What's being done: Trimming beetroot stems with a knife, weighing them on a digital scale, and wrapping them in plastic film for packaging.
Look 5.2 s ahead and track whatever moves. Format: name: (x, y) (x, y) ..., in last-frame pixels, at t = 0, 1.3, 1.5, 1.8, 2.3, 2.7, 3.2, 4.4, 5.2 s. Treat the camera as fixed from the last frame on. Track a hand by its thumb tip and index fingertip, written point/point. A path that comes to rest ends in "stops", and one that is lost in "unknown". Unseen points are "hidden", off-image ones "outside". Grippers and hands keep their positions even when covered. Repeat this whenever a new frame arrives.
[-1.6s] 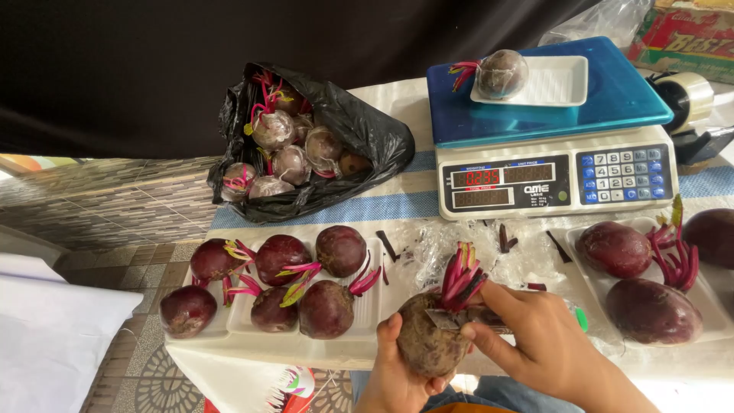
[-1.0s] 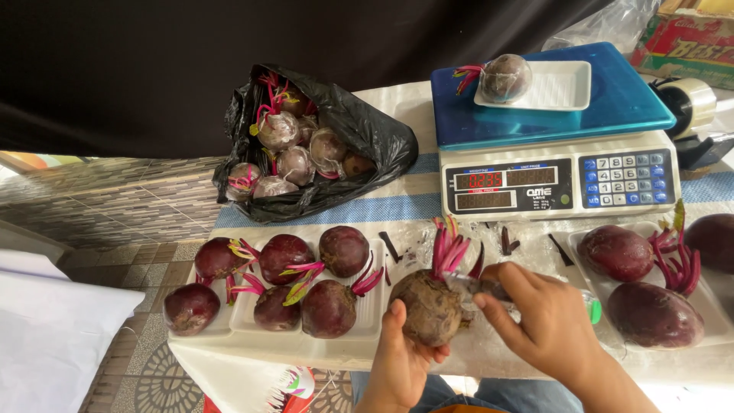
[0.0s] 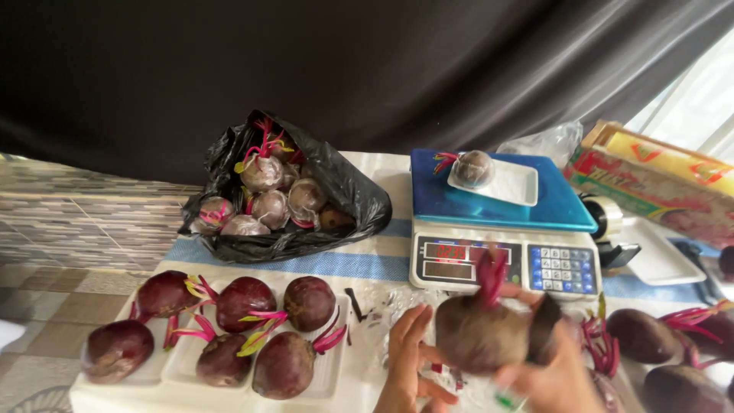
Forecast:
large beetroot with trimmed stems: (482, 333) (517, 170) (525, 172) stops
round beetroot with pink and yellow shoots: (473, 169) (473, 169) (471, 165) (468, 166) (445, 319) (416, 362) (417, 381) (391, 356) (406, 348)
clear and green utility knife: (532, 350) hidden hidden hidden (495, 337) (493, 366) (485, 367) (494, 361) (500, 383)
piece of clear plastic film: (473, 171) (473, 171) (470, 167) (468, 168) (447, 322) (415, 366) (418, 385) (411, 358) (409, 352)
right hand: (500, 382)/(500, 288) (499, 151)/(516, 136) (465, 180)/(478, 144) (464, 175)/(476, 145) (476, 314)/(465, 313) (455, 359)/(452, 338) (448, 363)/(451, 355) (469, 351)/(468, 359) (460, 390)/(469, 402)

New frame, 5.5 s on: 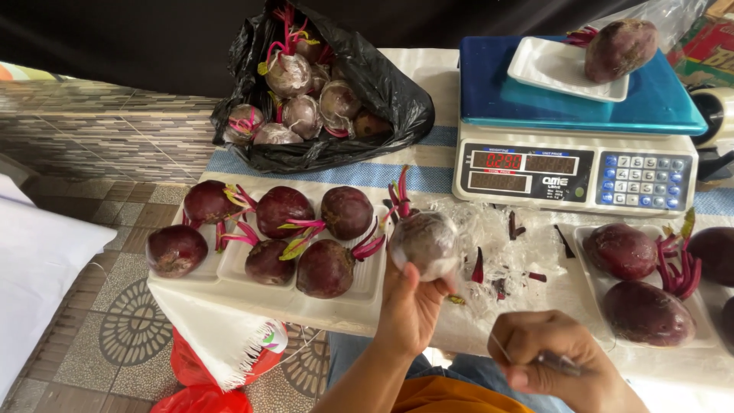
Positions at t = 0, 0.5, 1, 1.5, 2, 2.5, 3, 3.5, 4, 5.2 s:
round beetroot with pink and yellow shoots: (424, 245) (429, 274) (462, 279) (455, 286) (482, 275) (390, 254) (361, 259) (388, 248) (429, 262) (426, 288)
clear and green utility knife: (548, 361) (519, 283) (530, 271) (608, 248) (561, 286) (620, 237) (580, 193) (553, 209) (503, 281) (501, 303)
piece of clear plastic film: (429, 249) (426, 284) (478, 278) (497, 271) (534, 268) (532, 244) (515, 224) (504, 222) hidden hidden
left hand: (416, 267)/(430, 234) (380, 272)/(441, 236) (438, 273)/(464, 268) (416, 283)/(469, 262) (451, 297)/(469, 248) (348, 248)/(412, 224) (326, 269)/(368, 224) (422, 281)/(357, 225) (408, 298)/(412, 227) (406, 288)/(431, 250)
right hand: (506, 372)/(525, 378) (475, 300)/(485, 277) (511, 266)/(520, 259) (569, 231)/(557, 234) (573, 247)/(571, 243) (620, 206)/(626, 224) (564, 193)/(583, 202) (524, 209)/(532, 206) (474, 279)/(466, 232) (466, 303)/(457, 244)

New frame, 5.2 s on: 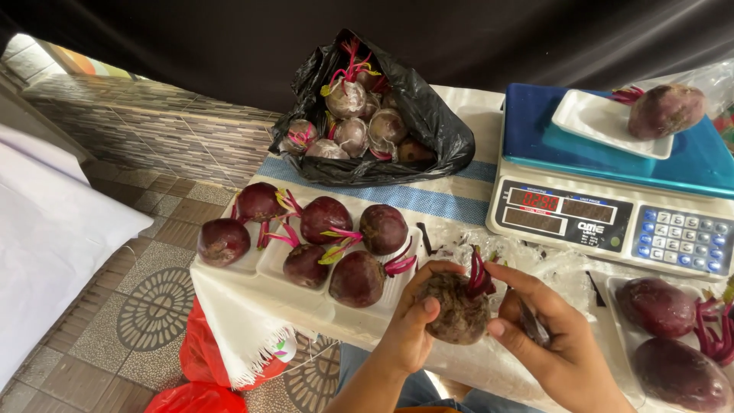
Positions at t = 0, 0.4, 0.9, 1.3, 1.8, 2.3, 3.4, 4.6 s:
round beetroot with pink and yellow shoots: (454, 307) (450, 305) (447, 308) (453, 280) (636, 91) (618, 109) (600, 106) (600, 109)
clear and green utility knife: (532, 324) (535, 333) (510, 335) (557, 336) (553, 326) (524, 308) stops
left hand: (437, 302)/(461, 272) (417, 280)/(469, 283) (411, 275)/(475, 292) (418, 256)/(470, 258) (645, 123)/(631, 65) (614, 135)/(610, 92) (609, 130)/(593, 84) (520, 99)/(501, 71)
right hand: (492, 328)/(488, 269) (497, 334)/(484, 282) (477, 337)/(471, 285) (523, 328)/(522, 280) (514, 301)/(517, 272) (726, 299)/outside (639, 129)/(687, 93) outside

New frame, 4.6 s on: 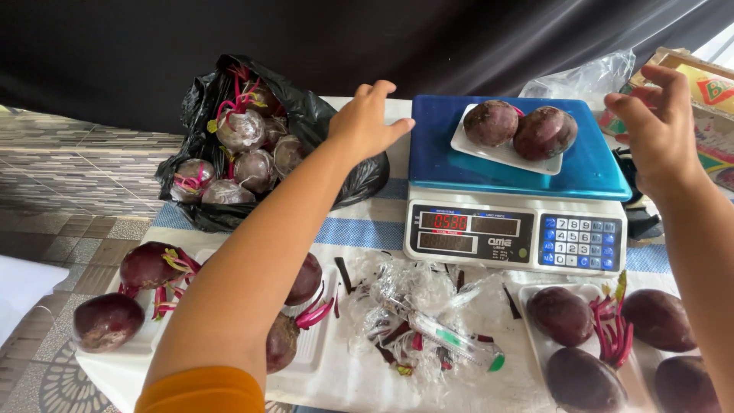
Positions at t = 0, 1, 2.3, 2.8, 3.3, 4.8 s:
large beetroot with trimmed stems: (545, 133) (545, 133) (543, 136) (535, 138) (465, 131) (419, 169)
round beetroot with pink and yellow shoots: (491, 123) (491, 123) (496, 124) (476, 127) (408, 111) (344, 187)
white foam tray: (508, 142) (508, 142) (516, 149) (505, 149) (430, 137) (369, 182)
black plastic bag of beetroots: (264, 149) (264, 149) (264, 149) (264, 149) (264, 149) (250, 131)
left hand: (412, 121)/(392, 91) (404, 118)/(389, 90) (509, 116)/(451, 112) (490, 120)/(445, 111) (383, 83)/(364, 76) (345, 140)/(354, 118)
right hand: (613, 97)/(641, 71) (644, 109)/(675, 75) (563, 125)/(557, 134) (547, 131)/(536, 137) (488, 124)/(467, 111) (437, 154)/(418, 162)

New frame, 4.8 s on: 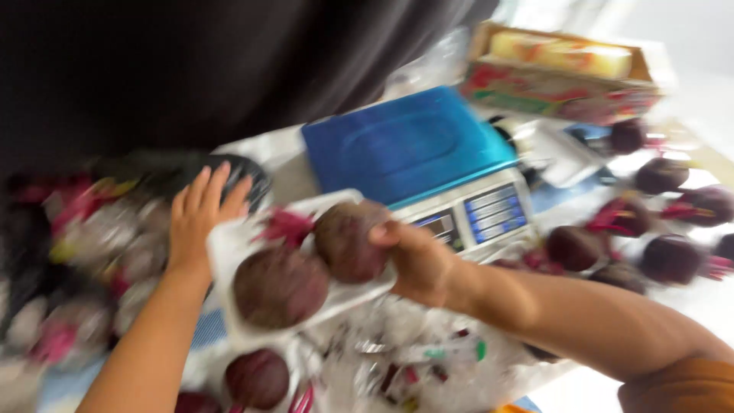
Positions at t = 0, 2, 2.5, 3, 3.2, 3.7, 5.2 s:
large beetroot with trimmed stems: (354, 241) (296, 253) stops
white foam tray: (304, 267) (277, 281) stops
white foam tray: (562, 155) (549, 160) (485, 161) (400, 163) (357, 163) stops
black plastic bag of beetroots: (120, 247) (128, 259) (128, 259) (128, 259) (128, 259) (144, 236) (91, 265)
right hand: (368, 224)/(350, 234) (554, 209)/(553, 178) unknown

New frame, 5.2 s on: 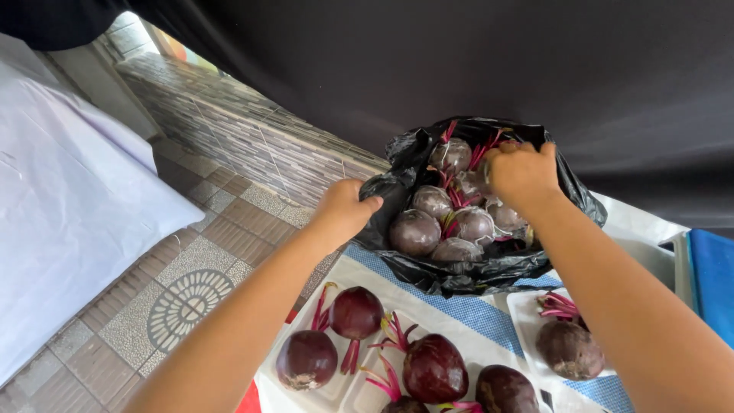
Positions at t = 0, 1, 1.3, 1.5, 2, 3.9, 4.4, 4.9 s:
black plastic bag of beetroots: (473, 206) (460, 212) (462, 212) (477, 214) (480, 217) stops
large film-wrapped beetroot: (414, 232) (476, 168) (535, 163) (576, 174) outside hidden hidden (724, 249)
small film-wrapped beetroot: (451, 155) (451, 155) (451, 155) (451, 155) (451, 155) (451, 155) (447, 166) (471, 159)
left hand: (383, 202)/(376, 203) (365, 211)/(361, 200) (373, 211)/(371, 204) (391, 213)/(381, 204) (398, 216)/(379, 189) (424, 209)/(432, 193) (467, 197)/(459, 171) (495, 187)/(473, 146)
right hand: (489, 174)/(489, 163) (462, 200)/(478, 142) (534, 169)/(549, 129) (587, 178)/(582, 137) outside unknown

